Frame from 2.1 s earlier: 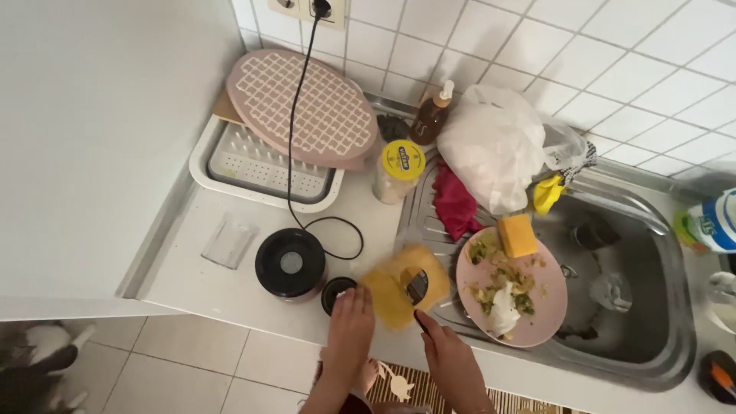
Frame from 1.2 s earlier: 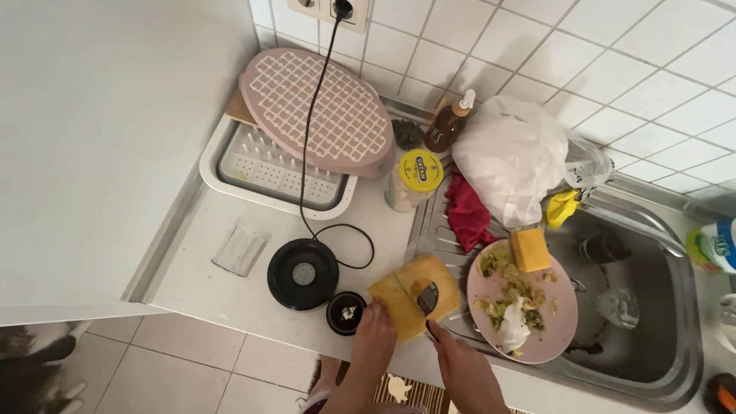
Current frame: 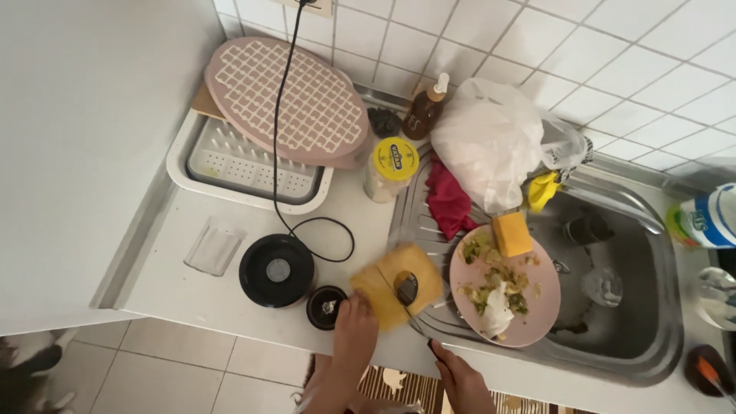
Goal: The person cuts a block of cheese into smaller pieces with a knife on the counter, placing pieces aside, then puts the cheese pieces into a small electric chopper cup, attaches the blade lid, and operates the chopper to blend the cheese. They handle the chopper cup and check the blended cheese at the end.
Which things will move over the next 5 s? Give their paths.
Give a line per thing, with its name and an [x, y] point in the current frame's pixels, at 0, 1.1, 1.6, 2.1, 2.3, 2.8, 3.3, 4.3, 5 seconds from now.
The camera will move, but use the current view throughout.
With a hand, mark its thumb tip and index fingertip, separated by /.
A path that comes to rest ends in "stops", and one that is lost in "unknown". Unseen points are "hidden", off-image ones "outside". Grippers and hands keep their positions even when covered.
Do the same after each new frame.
black-handled kitchen knife: [422, 331] [431, 343] [438, 347] [449, 350] [493, 351] [436, 310] [455, 320] [447, 329] [458, 299]
large flat cheese slice: [377, 296] [377, 293] [377, 287] [383, 282] [400, 287] [401, 277] [399, 277] [411, 337] [419, 308]
left hand: [365, 316]/[359, 293] [382, 329]/[377, 299] [375, 312]/[381, 290] [372, 287]/[376, 297] [379, 283]/[390, 288] [390, 274]/[397, 278] [393, 276]/[397, 286] [401, 353]/[386, 326] [241, 269]/[202, 224]
right hand: [438, 362]/[437, 341] [451, 382]/[446, 352] [458, 379]/[452, 353] [479, 393]/[478, 362] [494, 386]/[478, 366] [420, 306]/[424, 285] [444, 327]/[438, 310] [423, 343]/[423, 340] [427, 324]/[427, 313]

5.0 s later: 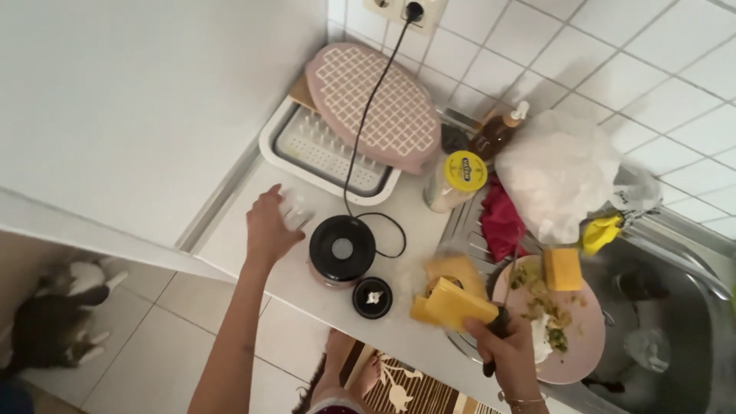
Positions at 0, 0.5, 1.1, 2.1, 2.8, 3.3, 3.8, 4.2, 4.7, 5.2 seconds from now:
black-handled kitchen knife: [504, 306] [481, 279] [345, 233] [266, 220] [255, 224] [247, 223] [260, 202] [267, 210] [245, 235] [254, 246]
large flat cheese slice: [462, 306] [443, 295] [329, 268] [279, 250] [273, 251] [256, 241] [276, 251] [282, 252] [245, 232] [263, 243]
clear plastic chopper cup: [292, 209] [281, 230] [272, 233] stops
left hand: [303, 234]/[281, 186] [298, 252]/[245, 209] [298, 259]/[309, 257] [244, 230]/[255, 236] [242, 214]/[244, 220] [228, 205]/[233, 214] [238, 204]/[260, 226] [240, 209]/[255, 218] [219, 197]/[217, 207] [225, 219]/[232, 220]
right hand: [468, 322]/[469, 313] [444, 307]/[448, 298] [328, 289]/[333, 250] [253, 251]/[256, 264] [262, 221]/[245, 253] [266, 218]/[235, 242] [220, 226]/[249, 215] [252, 227]/[246, 249] [258, 230]/[230, 257] [279, 241]/[243, 267]

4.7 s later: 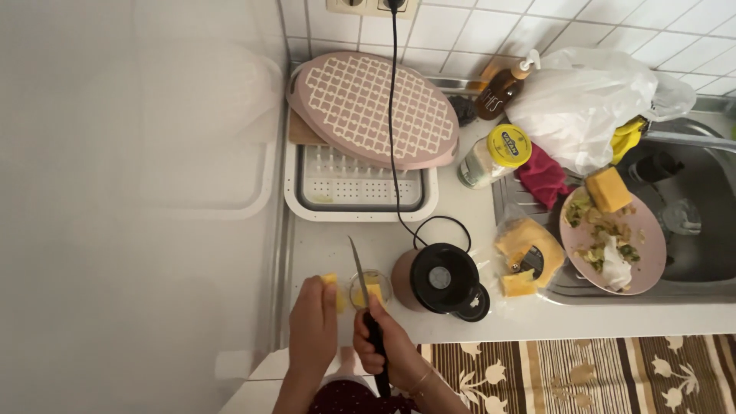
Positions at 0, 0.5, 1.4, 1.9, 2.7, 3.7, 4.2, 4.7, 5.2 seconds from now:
black-handled kitchen knife: [367, 305] [397, 316] [372, 293] [650, 384] [634, 288] [633, 264] [646, 265] [674, 248] [639, 269]
cheese block in plastic wrapper: [530, 250] [530, 250] [530, 250] [530, 250] [556, 247] [538, 251] stops
large flat cheese slice: [332, 291] [357, 294] [367, 292] stops
small cheese piece: [519, 284] [519, 284] [519, 284] [519, 284] [574, 282] [629, 257] [597, 241] [593, 233] [587, 244]
left hand: [332, 285]/[329, 294] [354, 305]/[353, 299] [331, 376]/[337, 348] [525, 349]/[542, 322] [575, 272]/[567, 279] [605, 253]/[605, 250] [595, 234]/[598, 241] [594, 237]/[594, 241] [596, 256]/[590, 252]
right hand: [376, 294]/[367, 333] [424, 302]/[394, 340] [369, 308]/[377, 288] [623, 384]/[603, 374] [605, 308]/[626, 309] [633, 281]/[639, 281] [639, 276]/[642, 287] [661, 249]/[677, 264] [621, 282]/[638, 294]

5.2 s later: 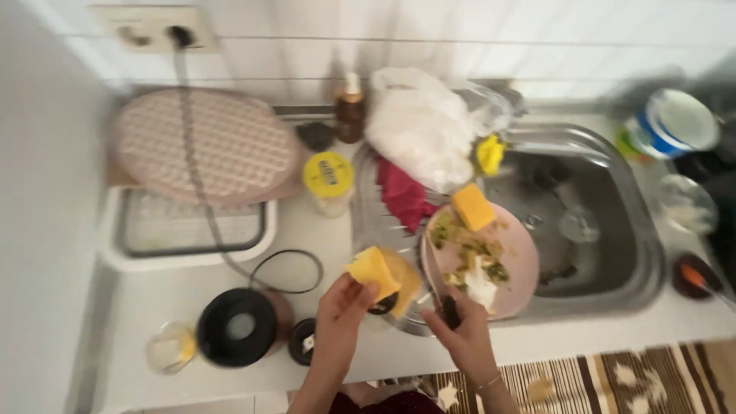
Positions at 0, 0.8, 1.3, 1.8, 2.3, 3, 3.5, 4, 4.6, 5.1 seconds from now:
black-handled kitchen knife: [443, 292] [410, 313] [445, 324] [394, 347] [397, 326] [387, 297] [390, 295] [389, 296] [390, 302] [390, 302]
cheese block in plastic wrapper: [397, 285] [397, 285] [397, 285] [393, 278] [387, 274] [390, 270] [390, 267] [392, 268] [395, 269] [399, 267]
small cheese piece: [373, 273] [158, 342] [170, 345] hidden hidden hidden hidden hidden hidden hidden
left hand: [373, 286]/[377, 281] [161, 350]/[157, 337] [257, 392]/[269, 378] [362, 275]/[362, 268] [358, 301]/[361, 278] [353, 295]/[353, 266] [360, 291]/[357, 267] [360, 275]/[354, 256] [364, 269]/[357, 261] [374, 259]/[371, 271]
right hand: [424, 308]/[444, 319] [395, 325]/[403, 327] [448, 365]/[451, 362] [399, 370]/[410, 367] [397, 350]/[409, 354] [386, 308]/[397, 313] [394, 311]/[402, 297] [390, 312]/[400, 308] [394, 316]/[405, 312] [394, 317]/[406, 314]

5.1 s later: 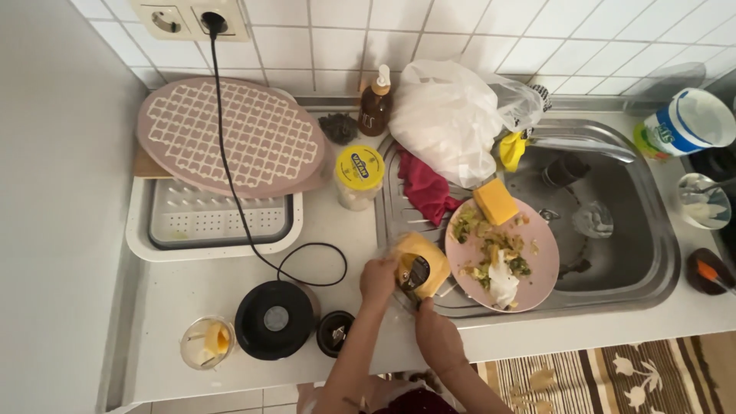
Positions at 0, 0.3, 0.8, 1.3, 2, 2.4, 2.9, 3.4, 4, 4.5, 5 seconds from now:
black-handled kitchen knife: [413, 299] [415, 299] [422, 307] [423, 300] [443, 295] [441, 293] [439, 307] [437, 295] [427, 286] [455, 315] [495, 323]
cheese block in plastic wrapper: [419, 263] [416, 264] [412, 261] [412, 258] [412, 263] [409, 262] [415, 258] [416, 257] [404, 252] stops
thick cheese wedge: hidden hidden hidden hidden hidden hidden hidden [391, 260] [392, 247] [392, 244] [440, 261]
left hand: [397, 256]/[393, 267] [392, 262]/[395, 273] [391, 255]/[383, 243] [397, 260]/[384, 244] [403, 279]/[383, 274] [401, 290]/[380, 283] [391, 269]/[383, 239] [384, 271]/[378, 266] [381, 267]/[378, 255] [389, 239]/[400, 232] [427, 245]/[447, 257]
right hand: [417, 313]/[429, 310] [420, 313]/[430, 308] [424, 327]/[440, 330] [424, 318]/[437, 323] [449, 309]/[463, 311] [448, 310]/[464, 308] [448, 325]/[464, 324] [442, 309]/[458, 310] [432, 300]/[446, 302] [469, 332]/[485, 337] [504, 345]/[495, 345]

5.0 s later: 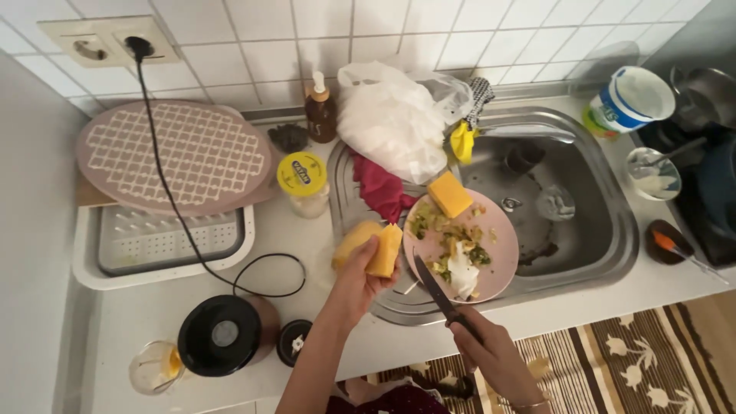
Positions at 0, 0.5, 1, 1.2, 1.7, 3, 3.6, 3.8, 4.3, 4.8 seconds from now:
black-handled kitchen knife: [445, 305] [405, 281] [279, 318] [195, 343] [107, 379] [141, 369] [136, 382] [154, 383] [275, 393] [393, 322]
thick cheese wedge: [384, 251] [166, 353] [219, 349] [174, 379] [129, 402] [133, 381] [128, 374] [96, 370] [132, 369] [149, 358]
left hand: [370, 236]/[392, 246] [167, 360]/[160, 336] [202, 345]/[206, 316] [143, 369]/[166, 347] [98, 397]/[125, 383] [111, 385]/[143, 378] [98, 389]/[114, 362] [80, 390]/[92, 359] [122, 383]/[122, 354] [162, 380]/[161, 363]
right hand: [453, 325]/[448, 327] [407, 300]/[403, 302] [251, 382]/[277, 338] outside/[215, 366] outside/[122, 412] [103, 405]/[146, 394] [144, 376]/[140, 413] [167, 366]/[149, 412] [286, 408]/outside [392, 347]/[402, 328]

